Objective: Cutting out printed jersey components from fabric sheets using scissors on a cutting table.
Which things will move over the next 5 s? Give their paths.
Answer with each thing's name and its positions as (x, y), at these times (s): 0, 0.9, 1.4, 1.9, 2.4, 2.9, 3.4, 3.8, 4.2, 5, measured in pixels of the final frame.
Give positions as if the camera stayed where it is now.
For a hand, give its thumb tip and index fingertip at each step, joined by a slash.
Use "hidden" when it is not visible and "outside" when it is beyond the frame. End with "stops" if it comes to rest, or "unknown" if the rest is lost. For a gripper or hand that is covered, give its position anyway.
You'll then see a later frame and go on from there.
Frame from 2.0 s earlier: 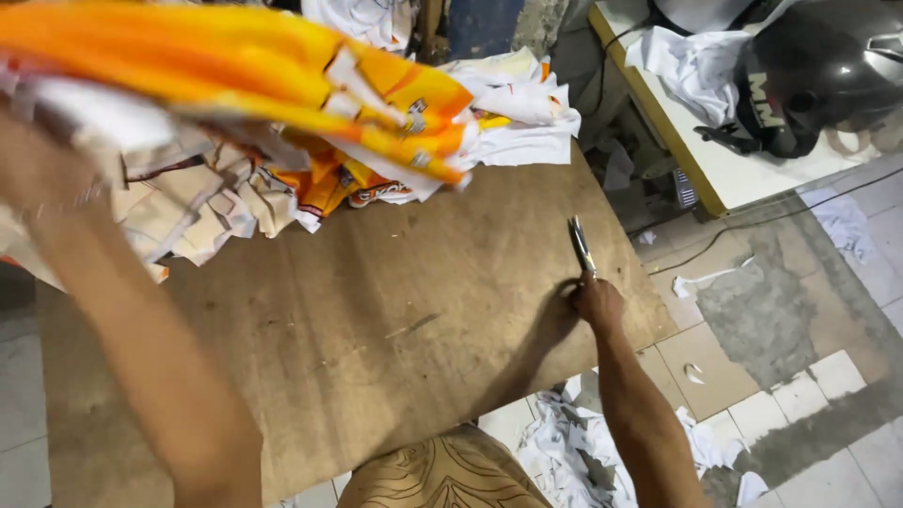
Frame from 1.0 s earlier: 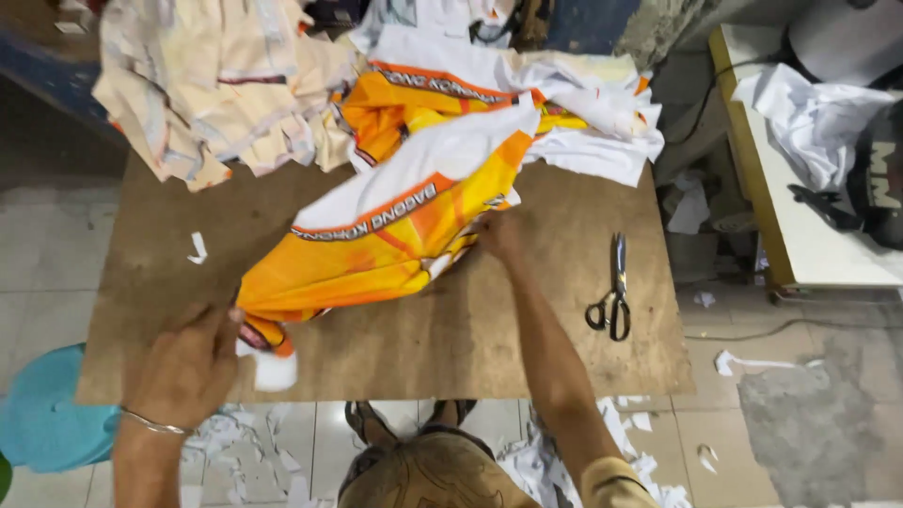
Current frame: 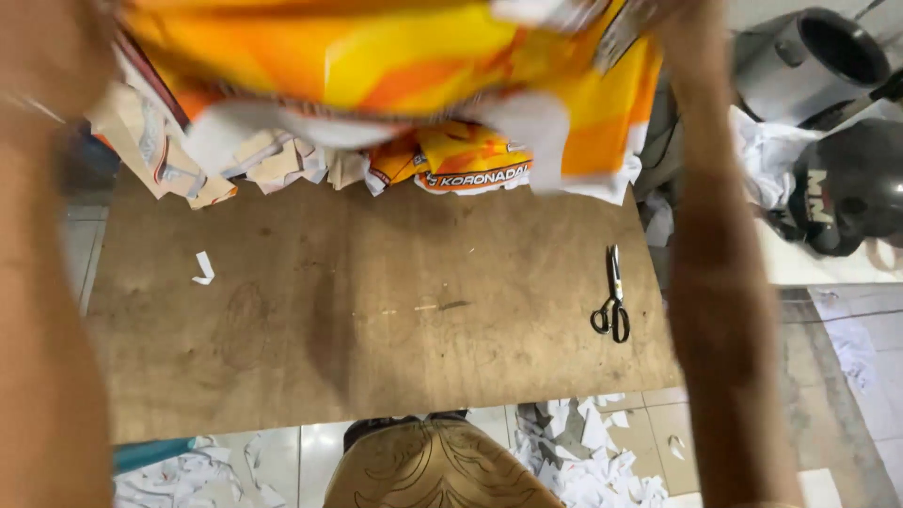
orange and white printed jersey fabric: (388, 71) (439, 242) (408, 131) (378, 220) (402, 193) (416, 223) (431, 285) (422, 268) (417, 250) (414, 243)
left hand: (89, 1)/(79, 36) (189, 266)/(183, 278) unknown
right hand: (520, 156)/(545, 114) (595, 329)/(589, 338) (746, 126)/(733, 129) (687, 185)/(688, 185) (543, 318)/(550, 310) (548, 327)/(550, 322) (604, 455)/(600, 452) (573, 315)/(576, 322) (524, 236)/(531, 225) (574, 341)/(583, 345)

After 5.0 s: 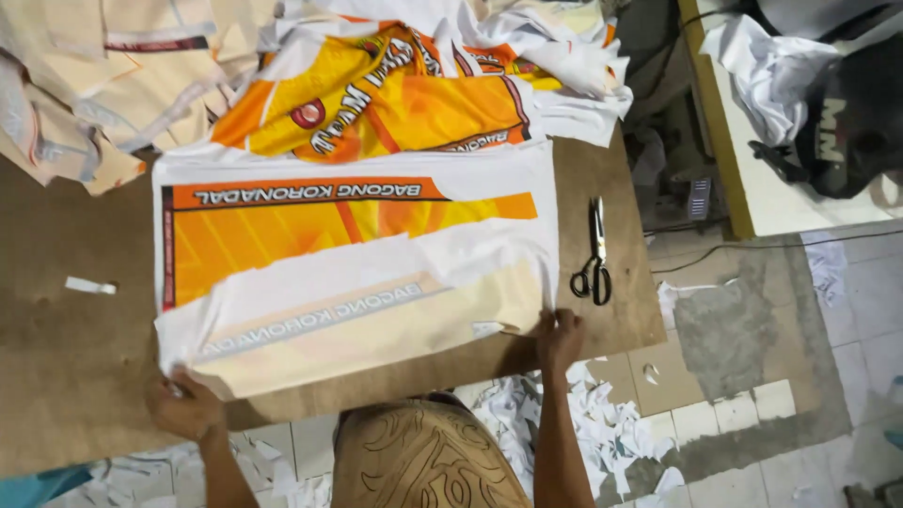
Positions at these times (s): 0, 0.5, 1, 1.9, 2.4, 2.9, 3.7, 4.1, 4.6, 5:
orange and white printed jersey fabric: (367, 219) (365, 244) (356, 236) (353, 244) (363, 249) (386, 242) (375, 244) (375, 231) (377, 204) (373, 196)
left hand: (167, 366)/(168, 381) (176, 405)/(150, 401) (155, 414)/(151, 400) (125, 408)/(117, 421) (155, 407)/(143, 411) (195, 191)/(194, 193) (160, 334)/(149, 328) (151, 256)/(148, 257) (162, 200)/(163, 199) (161, 189)/(153, 183)
right hand: (549, 310)/(558, 312) (569, 336)/(577, 332) (566, 348)/(569, 347) (558, 247)/(561, 245) (545, 262)/(553, 260) (544, 269)/(551, 267) (563, 244)/(569, 245) (571, 226)/(572, 226) (565, 183)/(566, 185) (564, 173)/(566, 171)

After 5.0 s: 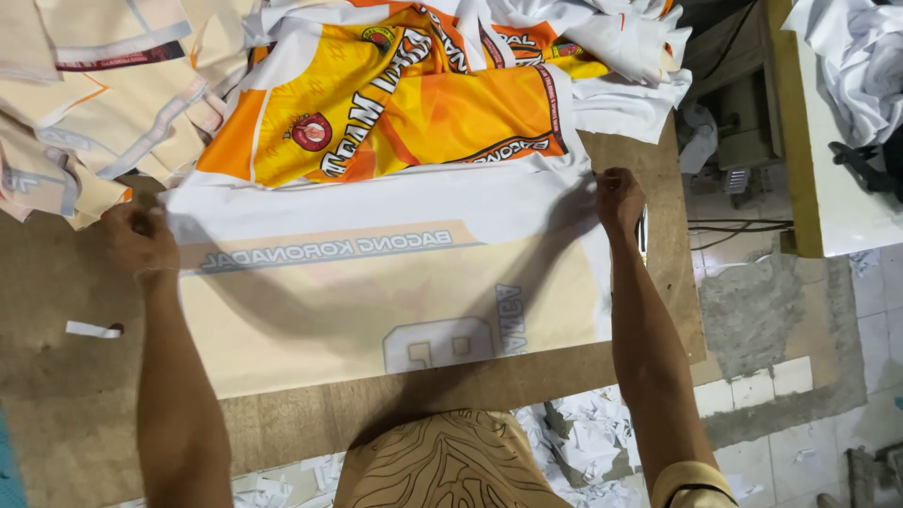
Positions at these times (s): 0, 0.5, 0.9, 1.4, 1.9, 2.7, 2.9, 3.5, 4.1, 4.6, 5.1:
black-handled scissors: (643, 237) (643, 237) (643, 237) (643, 237) (626, 258) (617, 313) (601, 355) (578, 394) (570, 376) (559, 362) (557, 339)
orange and white printed jersey fabric: (388, 212) (388, 232) stops
left hand: (152, 214)/(141, 209) (301, 317)/(271, 276) (448, 322)/(440, 298) (538, 342)/(538, 326) (594, 381)/(589, 368) (540, 336)/(538, 314) (541, 338)/(542, 316) (553, 356)/(543, 316) (555, 357)/(545, 317) (548, 346)/(544, 318) (530, 335)/(542, 316)
right hand: (603, 176)/(605, 172) (500, 313)/(517, 289) (572, 347)/(592, 341) (574, 350)/(580, 353) (635, 314)/(641, 303) (619, 363)/(638, 354) (603, 402)/(617, 385) (574, 438)/(593, 421) (570, 422)/(583, 408) (553, 393)/(561, 396) (547, 364)/(552, 373)

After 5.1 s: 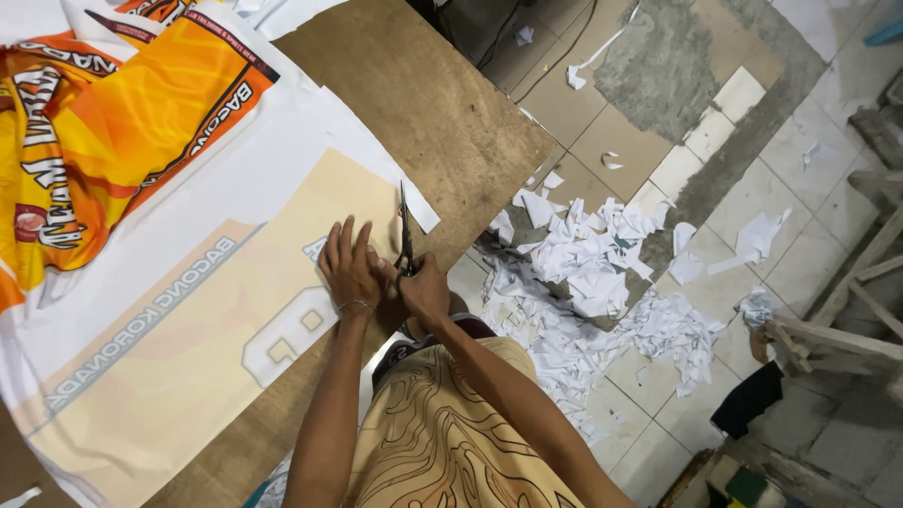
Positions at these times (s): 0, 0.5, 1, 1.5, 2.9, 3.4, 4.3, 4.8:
black-handled scissors: (405, 233) (436, 216) (483, 190) (434, 196) (377, 154) (371, 98) (336, 112) (316, 139)
left hand: (368, 248)/(367, 224) (385, 241)/(373, 220) (480, 229)/(477, 214) (392, 212)/(374, 210) (406, 215)/(371, 212) (403, 213)/(375, 195) stops
right hand: (382, 262)/(409, 265) (455, 237)/(450, 251) (499, 197)/(501, 197) (465, 221)/(454, 208) (411, 178)/(401, 167) (411, 103)/(381, 80) (365, 116)/(352, 106) (352, 144)/(336, 127)

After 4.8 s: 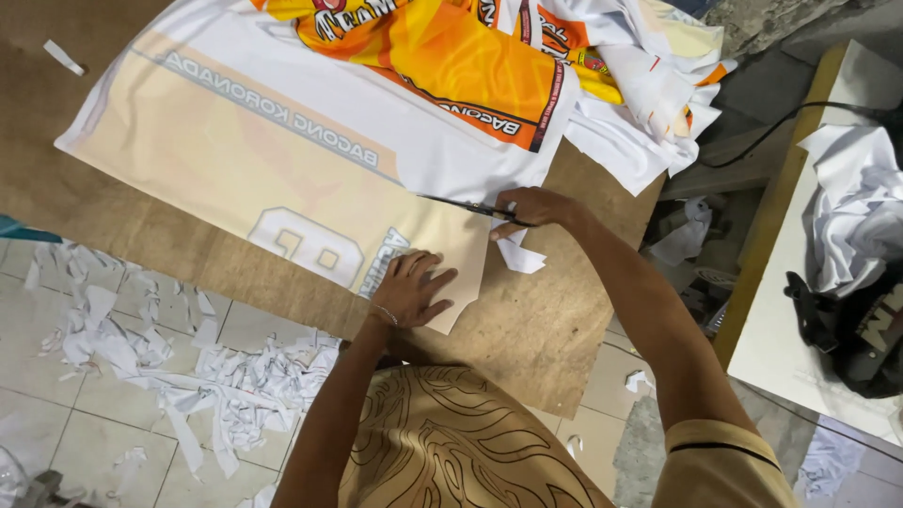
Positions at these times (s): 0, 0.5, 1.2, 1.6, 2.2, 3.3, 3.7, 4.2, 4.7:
black-handled scissors: (483, 209) (458, 213) (402, 212) (391, 207) (425, 165) (366, 137) (334, 121) (430, 263) (469, 332)
orange and white printed jersey fabric: (332, 134) (332, 134) (332, 134) (332, 134) (332, 134) (332, 134) (332, 134) (328, 125) (359, 179)
left hand: (451, 301)/(456, 271) (364, 224)/(352, 193) (348, 234)/(338, 190) (346, 234)/(335, 192) (350, 235)/(338, 190) (347, 241)/(343, 196) (342, 238)/(337, 194) (145, 147)/(130, 118) (159, 177)/(168, 165)
right hand: (490, 243)/(500, 217) (461, 251)/(481, 225) (379, 238)/(416, 241) (365, 222)/(394, 228) (424, 186)/(442, 178) (366, 173)/(385, 152) (339, 160)/(359, 141) (418, 290)/(433, 286) (457, 352)/(473, 350)

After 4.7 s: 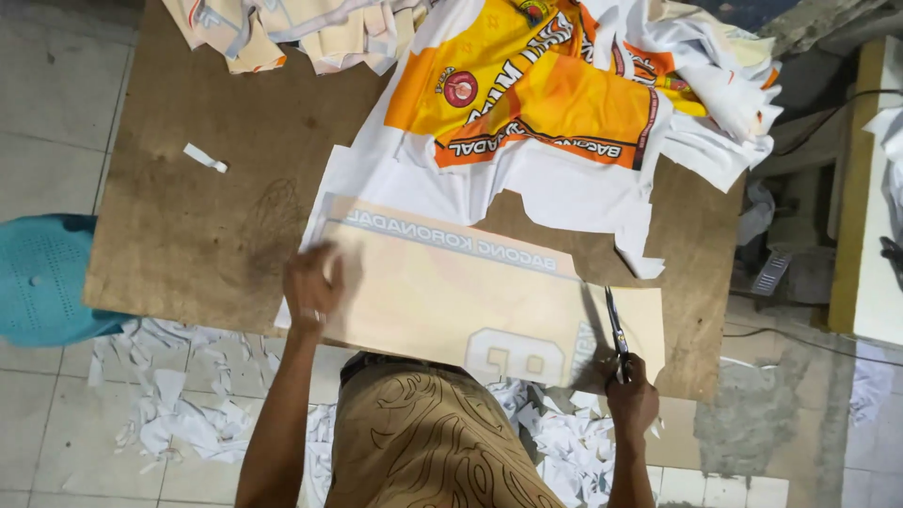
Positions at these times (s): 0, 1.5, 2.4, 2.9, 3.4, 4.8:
black-handled scissors: (618, 339) (536, 269) (490, 226) (467, 225) (433, 215) (429, 328)
orange and white printed jersey fabric: (480, 219) (470, 216) (465, 202) stops
left hand: (335, 254)/(333, 242) (429, 185)/(434, 167) (394, 259)/(380, 246) (402, 262)/(375, 246) (402, 265)/(373, 247) (294, 202)/(272, 166)
right hand: (613, 360)/(626, 355) (540, 299)/(550, 276) (505, 257)/(507, 228) (471, 256)/(480, 228) (436, 249)/(447, 219) (392, 354)/(417, 339)

